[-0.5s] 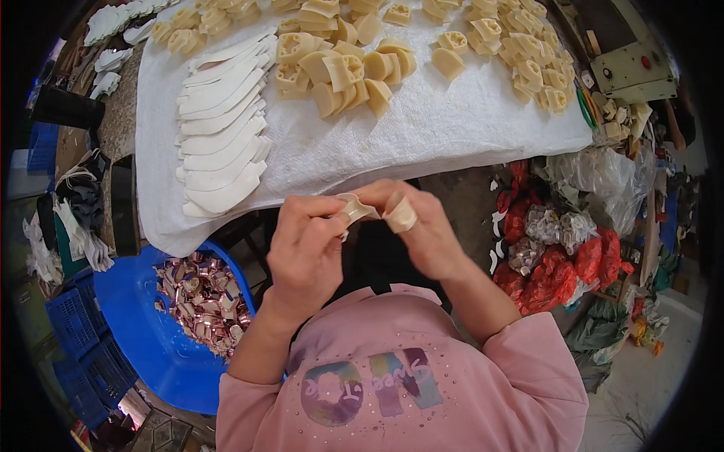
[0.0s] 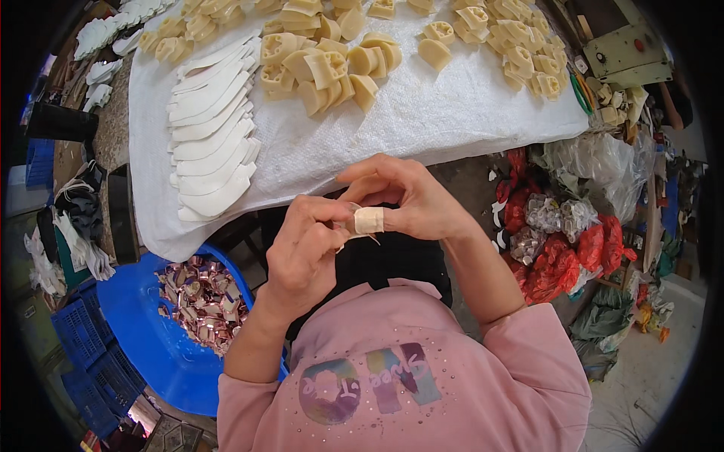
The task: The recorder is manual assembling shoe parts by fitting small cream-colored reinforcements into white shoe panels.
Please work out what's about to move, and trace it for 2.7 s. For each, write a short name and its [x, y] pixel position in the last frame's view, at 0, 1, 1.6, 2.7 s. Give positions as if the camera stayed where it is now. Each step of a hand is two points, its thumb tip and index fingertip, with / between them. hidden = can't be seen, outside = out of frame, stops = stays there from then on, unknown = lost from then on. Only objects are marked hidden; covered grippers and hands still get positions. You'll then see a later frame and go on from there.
small cream heel piece with metallic pink wrap: [351, 223] [346, 209] [340, 224] [341, 216]
left hand: [345, 233]/[342, 238] [347, 225]/[334, 215] [333, 219]/[344, 179] [322, 212]/[319, 177]
right hand: [357, 230]/[339, 186] [372, 211]/[363, 184] [346, 241]/[334, 196] [344, 220]/[316, 201]

